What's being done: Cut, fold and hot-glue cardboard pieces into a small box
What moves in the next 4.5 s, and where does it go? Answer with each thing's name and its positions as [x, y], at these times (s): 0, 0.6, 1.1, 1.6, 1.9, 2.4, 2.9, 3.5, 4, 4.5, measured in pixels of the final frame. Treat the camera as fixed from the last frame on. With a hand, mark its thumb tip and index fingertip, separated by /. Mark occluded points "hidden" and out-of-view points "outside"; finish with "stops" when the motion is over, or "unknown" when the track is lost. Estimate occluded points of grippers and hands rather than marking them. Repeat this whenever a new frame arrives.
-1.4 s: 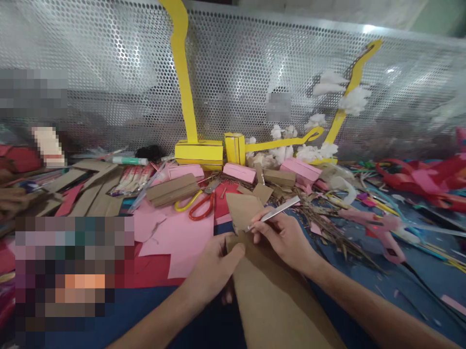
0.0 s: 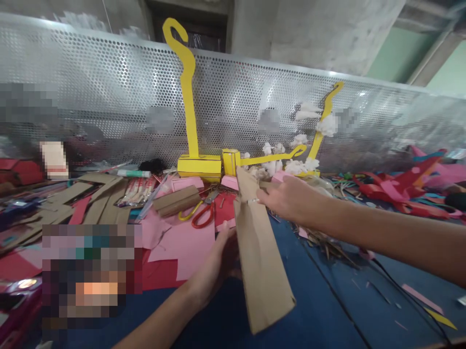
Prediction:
large brown cardboard sheet: [261, 257] [254, 181] [221, 183] [208, 181] [210, 179] [212, 180] [218, 179] [213, 179] [212, 179] [216, 179]
slim metal craft knife: [255, 201] [255, 206] [240, 215] [235, 217] [236, 218] [235, 213] stops
left hand: [231, 223]/[257, 232] [243, 233]/[234, 214] [224, 215]/[217, 216] [216, 213]/[209, 210] [218, 214]/[211, 211] [218, 216]/[212, 215] [221, 217]/[216, 216] [218, 214]/[214, 213] [218, 215]/[214, 217] [217, 216]/[214, 217]
right hand: [267, 199]/[266, 200] [264, 204]/[261, 224] [246, 225]/[246, 225] [254, 241]/[243, 234] [246, 233]/[242, 233] [241, 222]/[241, 226] [241, 221]/[241, 225] [241, 225]/[240, 229] [239, 221]/[240, 228] [238, 220]/[237, 225]

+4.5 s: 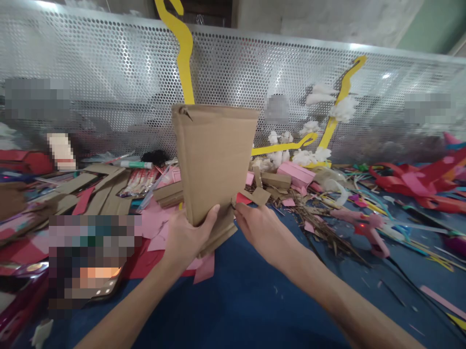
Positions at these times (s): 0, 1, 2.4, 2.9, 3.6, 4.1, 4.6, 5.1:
large brown cardboard sheet: [214, 169] [223, 167] [220, 162] [213, 158] [210, 158] [214, 159] [219, 159] [213, 156]
right hand: [238, 212]/[237, 217] [241, 222]/[240, 223] [234, 213]/[232, 216] [236, 218]/[236, 224] [236, 216]/[235, 226] [234, 212]/[232, 220] [235, 216]/[232, 222] [235, 221]/[234, 231]

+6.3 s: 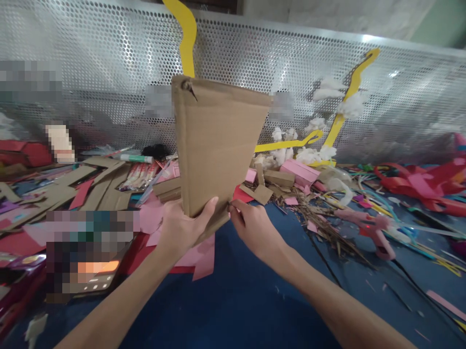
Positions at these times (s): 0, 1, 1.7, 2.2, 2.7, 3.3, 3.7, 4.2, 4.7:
large brown cardboard sheet: [216, 151] [204, 153] [218, 151] [215, 152] [206, 154] [209, 155] [216, 158] [217, 154] [210, 156]
left hand: [214, 200]/[211, 200] [208, 192]/[203, 191] [214, 198]/[211, 201] [212, 197]/[209, 200] [209, 194]/[206, 190] [211, 198]/[208, 201] stops
right hand: [234, 210]/[231, 219] [234, 217]/[232, 226] [234, 211]/[232, 221] [233, 213]/[231, 222] [235, 220]/[232, 225] [234, 216]/[232, 224] [232, 212]/[230, 220] [233, 215]/[232, 222] [235, 220]/[233, 226]

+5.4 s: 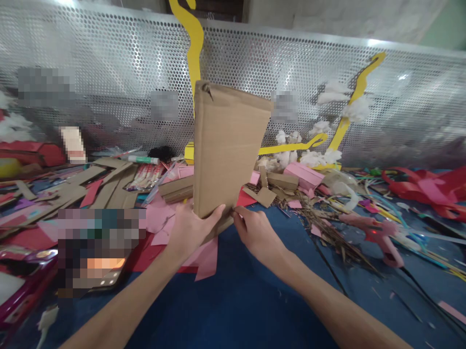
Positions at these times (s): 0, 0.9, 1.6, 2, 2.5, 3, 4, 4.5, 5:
large brown cardboard sheet: [226, 155] [215, 160] [218, 158] [212, 160] [215, 158] [217, 159] [217, 159] [213, 160] [217, 161]
slim metal craft knife: [234, 209] [233, 216] [232, 212] [231, 217] [232, 216] [231, 216] [232, 215] [234, 222] [234, 223]
right hand: [237, 215]/[236, 225] [240, 224]/[237, 232] [234, 217]/[232, 222] [237, 223]/[236, 228] [238, 222]/[236, 227] [235, 222]/[234, 223] [235, 221]/[235, 224] [241, 226]/[242, 233] [241, 227]/[242, 235]

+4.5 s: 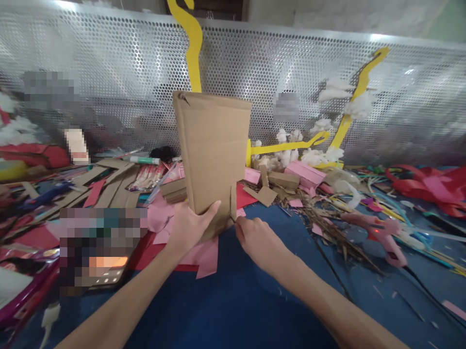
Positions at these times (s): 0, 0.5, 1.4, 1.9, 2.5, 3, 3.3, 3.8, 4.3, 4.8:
large brown cardboard sheet: [213, 160] [216, 161] [208, 165] [203, 163] [215, 155] [223, 157] [223, 158] [226, 156] [230, 159] [213, 160]
left hand: [219, 202]/[214, 198] [219, 202]/[214, 197] [215, 200]/[212, 196] [210, 195]/[205, 193] [217, 199]/[213, 195] [220, 208]/[215, 201] [220, 206]/[216, 205] [220, 207]/[215, 205] [222, 209]/[219, 207] [217, 212]/[213, 204]
right hand: [241, 226]/[242, 232] [242, 226]/[242, 234] [238, 227]/[238, 231] [241, 233]/[240, 236] [238, 225]/[239, 229] [239, 224]/[239, 223] [240, 227]/[238, 223] [242, 229]/[237, 223] [241, 228]/[235, 221] [240, 224]/[235, 219]

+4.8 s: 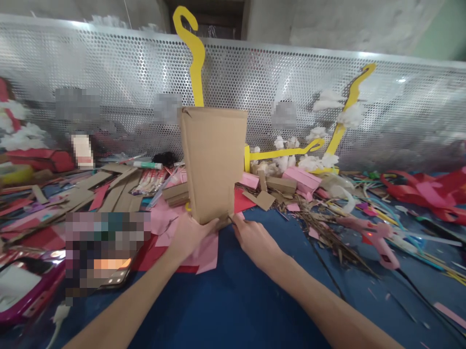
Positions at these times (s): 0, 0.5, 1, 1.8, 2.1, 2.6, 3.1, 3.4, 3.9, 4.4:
large brown cardboard sheet: [213, 166] [224, 166] [250, 167] [246, 160] [241, 160] [244, 160] [243, 162] [238, 159] [236, 158] [195, 162]
slim metal craft knife: [231, 218] [233, 223] [235, 222] [236, 224] [236, 224] [235, 221] [235, 227] [236, 223] [233, 221] [232, 231]
left hand: [217, 216]/[213, 208] [218, 215]/[216, 207] [222, 218]/[224, 214] [221, 216]/[220, 212] [223, 217]/[224, 209] [222, 216]/[222, 209] [222, 214]/[220, 209] [223, 214]/[223, 204] [219, 210]/[219, 202] [209, 201]/[207, 198]
right hand: [239, 227]/[235, 222] [244, 235]/[237, 229] [242, 232]/[238, 231] [242, 230]/[239, 231] [242, 231]/[239, 232] [239, 225]/[236, 226] [241, 234]/[238, 231] [242, 229]/[238, 227] [238, 229]/[236, 227] [239, 239]/[238, 243]

